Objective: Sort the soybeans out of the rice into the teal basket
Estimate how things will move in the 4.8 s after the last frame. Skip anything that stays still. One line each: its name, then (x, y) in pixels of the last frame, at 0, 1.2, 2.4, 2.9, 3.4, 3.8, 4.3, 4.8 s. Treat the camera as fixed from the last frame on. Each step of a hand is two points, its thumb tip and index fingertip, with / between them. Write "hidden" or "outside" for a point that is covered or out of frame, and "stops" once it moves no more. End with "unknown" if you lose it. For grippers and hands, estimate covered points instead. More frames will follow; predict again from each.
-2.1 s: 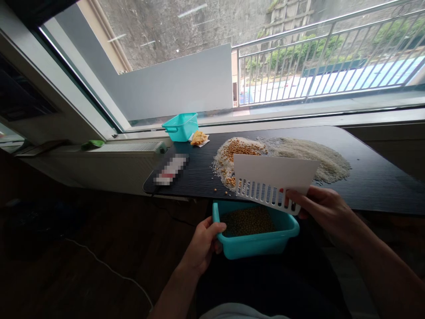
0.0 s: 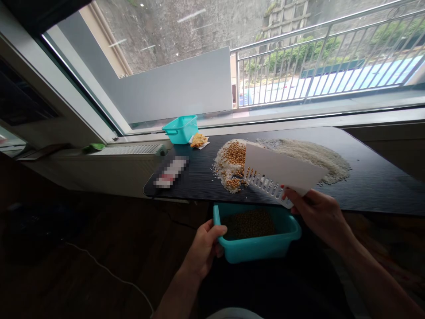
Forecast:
teal plastic basket with soybeans: (256, 232) (257, 232) (256, 232) (229, 225) (220, 225) (256, 232) stops
white slotted plastic scraper: (279, 173) (281, 178) (278, 179) (243, 173) (230, 188) (289, 173) (259, 181) (295, 174)
pile of mixed soybeans and rice: (234, 160) (233, 162) (231, 162) (235, 150) (232, 160) (232, 160) (238, 151) (240, 161)
left hand: (229, 225)/(222, 229) (230, 224)/(222, 229) (228, 226)/(221, 229) (205, 220)/(198, 226) (197, 219)/(189, 225) (226, 225)/(219, 230) (231, 227)/(224, 231) (231, 226)/(223, 231)
right hand: (284, 189)/(283, 197) (286, 196)/(286, 200) (286, 197)/(283, 200) (251, 187)/(255, 197) (244, 199)/(249, 209) (289, 189)/(287, 196) (266, 195)/(265, 203) (295, 189)/(295, 198)

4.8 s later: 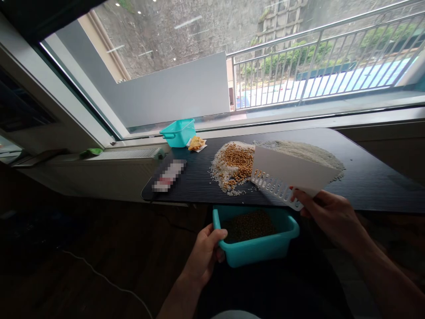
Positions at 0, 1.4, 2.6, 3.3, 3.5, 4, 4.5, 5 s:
white slotted plastic scraper: (290, 175) (290, 171) (299, 177) (283, 179) (282, 181) (280, 180) (277, 185) (263, 190)
right hand: (291, 190)/(291, 198) (293, 186)/(292, 193) (302, 192)/(300, 197) (291, 195)/(291, 201) (289, 195)/(288, 200) (289, 197)/(288, 201) (287, 201)/(287, 207) (273, 206)/(271, 214)

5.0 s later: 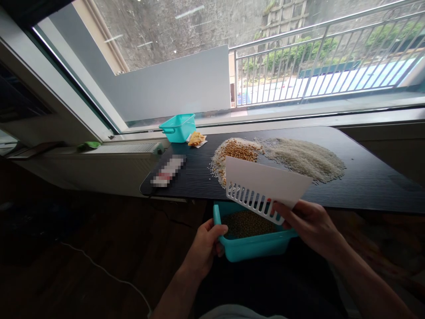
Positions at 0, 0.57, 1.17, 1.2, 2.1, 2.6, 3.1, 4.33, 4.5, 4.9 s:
white slotted plastic scraper: (264, 187) (295, 175) (274, 167) (273, 167) (270, 165) (278, 174) (274, 170) (274, 171) (270, 172) (276, 176)
pile of mixed soybeans and rice: (235, 152) (236, 160) (231, 160) (231, 160) (227, 159) (230, 160) stops
right hand: (274, 204)/(271, 211) (296, 195)/(296, 203) (277, 184)/(279, 193) (277, 184)/(279, 193) (274, 182)/(277, 192) (286, 190)/(287, 199) (278, 186)/(280, 195) (281, 184)/(282, 193) (280, 184)/(279, 194) (284, 187)/(284, 196)

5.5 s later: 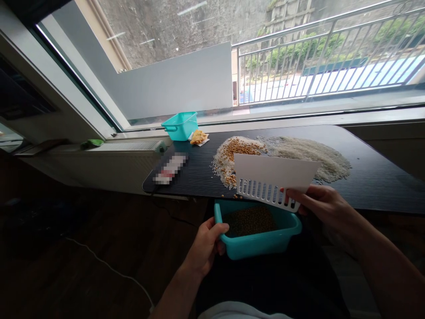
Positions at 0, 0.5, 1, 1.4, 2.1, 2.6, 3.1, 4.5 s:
white slotted plastic scraper: (272, 179) (270, 180) (270, 181) (249, 178) (267, 167) (264, 172) (264, 177) (264, 177)
right hand: (287, 190)/(283, 198) (284, 190)/(282, 199) (283, 193)/(280, 201) (262, 189)/(263, 198) (273, 182)/(277, 193) (274, 185)/(275, 195) (279, 189)/(278, 198) (276, 188)/(274, 195)

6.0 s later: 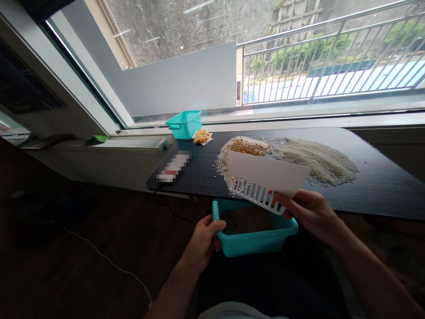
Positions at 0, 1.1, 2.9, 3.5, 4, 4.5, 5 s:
teal plastic basket with soybeans: (254, 228) (258, 228) (272, 234) (269, 233) (267, 232) (265, 230) (258, 228)
white slotted plastic scraper: (264, 179) (315, 166) (312, 167) (291, 162) (302, 166) (288, 167) (273, 169)
pile of mixed soybeans and rice: (239, 149) (244, 157) (242, 158) (237, 157) (239, 158) (236, 157) (232, 156)
left hand: (228, 220)/(220, 224) (233, 220)/(224, 223) (243, 222)/(232, 226) (241, 221)/(230, 226) (240, 220)/(230, 225) (237, 221)/(227, 225) (231, 221)/(223, 224)
right hand: (272, 196)/(272, 205) (312, 184)/(313, 193) (316, 184)/(316, 196) (296, 177)/(299, 187) (310, 186)/(311, 195) unknown

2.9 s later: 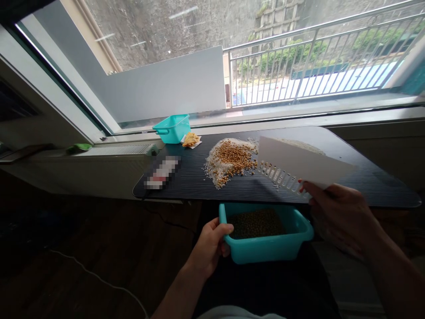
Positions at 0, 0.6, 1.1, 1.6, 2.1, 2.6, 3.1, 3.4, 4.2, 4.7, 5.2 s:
teal plastic basket with soybeans: (264, 233) (262, 232) (260, 231) (257, 230) (251, 228) (249, 228) (251, 228) (251, 230) (255, 229) (257, 229) (273, 233)
white slotted plastic scraper: (297, 165) (278, 161) (288, 165) (275, 167) (262, 169) (273, 169) (261, 168) (234, 173) (257, 169) (268, 173) (305, 154)
pile of mixed soybeans and rice: (232, 159) (228, 159) (230, 160) (226, 159) (222, 159) (225, 161) (222, 159) (237, 152) (221, 158) (228, 158) (237, 159)
left hand: (236, 224)/(226, 229) (235, 223)/(224, 228) (233, 222)/(224, 228) (230, 223)/(222, 228) (225, 223)/(217, 227) (223, 224)/(216, 228) (226, 224)/(217, 228) (226, 224)/(217, 228) (230, 221)/(221, 227) (233, 220)/(222, 226) (244, 223)/(234, 227)
right hand: (301, 181)/(303, 192) (283, 175)/(287, 185) (296, 183)/(298, 191) unknown

